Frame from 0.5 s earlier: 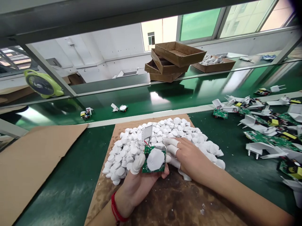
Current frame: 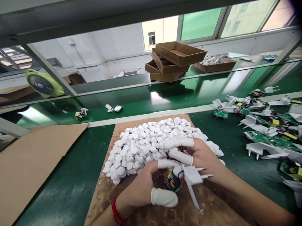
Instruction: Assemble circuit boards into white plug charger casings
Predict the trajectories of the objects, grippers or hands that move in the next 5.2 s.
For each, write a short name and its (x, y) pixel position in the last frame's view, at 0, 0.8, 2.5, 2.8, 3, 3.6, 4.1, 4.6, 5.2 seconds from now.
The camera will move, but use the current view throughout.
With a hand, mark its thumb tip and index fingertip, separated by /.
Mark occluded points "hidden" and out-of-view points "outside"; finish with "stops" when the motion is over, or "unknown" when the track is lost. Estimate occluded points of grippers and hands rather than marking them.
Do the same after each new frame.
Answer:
green circuit board with white plug: (182, 178) (132, 144) (107, 109) stops
green circuit board with white plug: (258, 137) (258, 137) (254, 134) (252, 143) (249, 148) (177, 128) (171, 162) (167, 160) (169, 160)
left hand: (180, 205)/(185, 171) (136, 144)/(146, 139) (241, 138)/(242, 138) (241, 142)/(242, 142) (240, 147)/(243, 143) (174, 137)/(171, 118) (168, 173)/(168, 139) (170, 179)/(168, 135) (174, 179)/(171, 131)
right hand: (169, 154)/(166, 154) (167, 167)/(168, 173) unknown

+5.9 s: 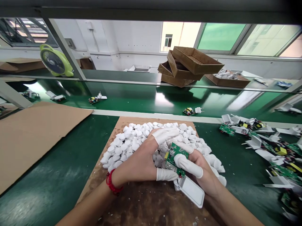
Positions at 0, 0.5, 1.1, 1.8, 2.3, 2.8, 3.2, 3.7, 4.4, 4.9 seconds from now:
green circuit board with white plug: (178, 163) (179, 164) (179, 170) (179, 168) (179, 168) (180, 165) stops
left hand: (180, 181)/(181, 134) (183, 188)/(187, 142) (185, 196)/(192, 156) (184, 188)/(189, 148) (185, 186)/(180, 135) (183, 183)/(184, 141) (185, 185)/(189, 150) (187, 186)/(189, 150) (189, 183)/(183, 156) (189, 188)/(186, 158)
right hand: (177, 160)/(169, 147) (178, 158)/(167, 151) (176, 163)/(175, 163) (174, 162)/(173, 159) (175, 158)/(173, 158) (180, 151)/(181, 159) (179, 149)/(180, 160) (178, 153)/(169, 138) (179, 159)/(170, 137) (176, 167)/(167, 134)

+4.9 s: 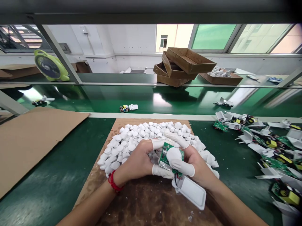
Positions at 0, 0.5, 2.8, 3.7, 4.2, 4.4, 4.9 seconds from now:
green circuit board with white plug: (173, 163) (177, 164) (152, 139) (157, 140) (156, 139) (157, 140) (158, 141)
round white pad: (174, 156) (177, 158) (159, 141) (162, 145) (160, 143) (160, 144) (163, 151)
left hand: (180, 183)/(179, 155) (182, 178)/(173, 158) (152, 139)/(156, 136) (159, 138)/(166, 140) (155, 136)/(156, 145) (156, 136)/(156, 146) (169, 143)/(166, 153)
right hand: (167, 163)/(161, 133) (167, 166)/(159, 143) (179, 157)/(175, 156) (175, 153)/(170, 155) (179, 153)/(174, 161) (184, 156)/(171, 153) (182, 156)/(168, 147)

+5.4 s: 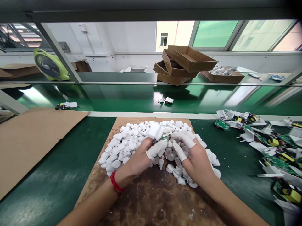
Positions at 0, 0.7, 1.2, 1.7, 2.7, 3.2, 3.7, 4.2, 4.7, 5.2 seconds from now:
green circuit board with white plug: (161, 137) (172, 165) (173, 168) (173, 171) (174, 173) (175, 175) (175, 175) (173, 170) (173, 163) (173, 165)
small white pad: hidden (179, 157) (181, 162) (181, 164) hidden hidden (183, 170) (181, 164) (177, 156) (178, 158)
left hand: (168, 142)/(164, 151) (177, 191)/(174, 131) (179, 198)/(179, 131) (184, 206)/(182, 135) (184, 202)/(183, 151) (186, 199)/(183, 143) (180, 208)/(183, 145) (185, 204)/(182, 134) (178, 188)/(172, 134) (178, 191)/(174, 143)
right hand: (176, 144)/(171, 138) (178, 161)/(176, 154) (181, 161)/(175, 153) (181, 164)/(174, 159) (181, 172)/(179, 167) (182, 160)/(174, 172) (186, 168)/(173, 163) (185, 160)/(171, 141) (179, 151)/(179, 151) (180, 150)/(174, 149)

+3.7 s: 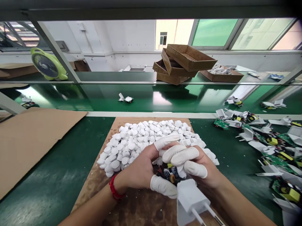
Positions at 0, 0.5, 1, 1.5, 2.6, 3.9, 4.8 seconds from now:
green circuit board with white plug: (174, 176) (172, 171) (172, 164) (172, 165) (172, 163) (171, 172) (167, 166)
small white pad: (182, 170) (180, 164) (176, 156) (177, 158) (176, 155) hidden hidden
left hand: (179, 209)/(181, 145) (183, 206)/(180, 134) (177, 188)/(171, 134) (177, 192)/(172, 143) (183, 188)/(180, 144) (181, 195)/(180, 133) (175, 177)/(178, 134)
right hand: (185, 168)/(172, 163) (183, 160)/(170, 141) (178, 152)/(177, 151) (179, 150)/(173, 149) (185, 143)/(186, 153) (177, 171)/(174, 154) (175, 165)/(163, 153)

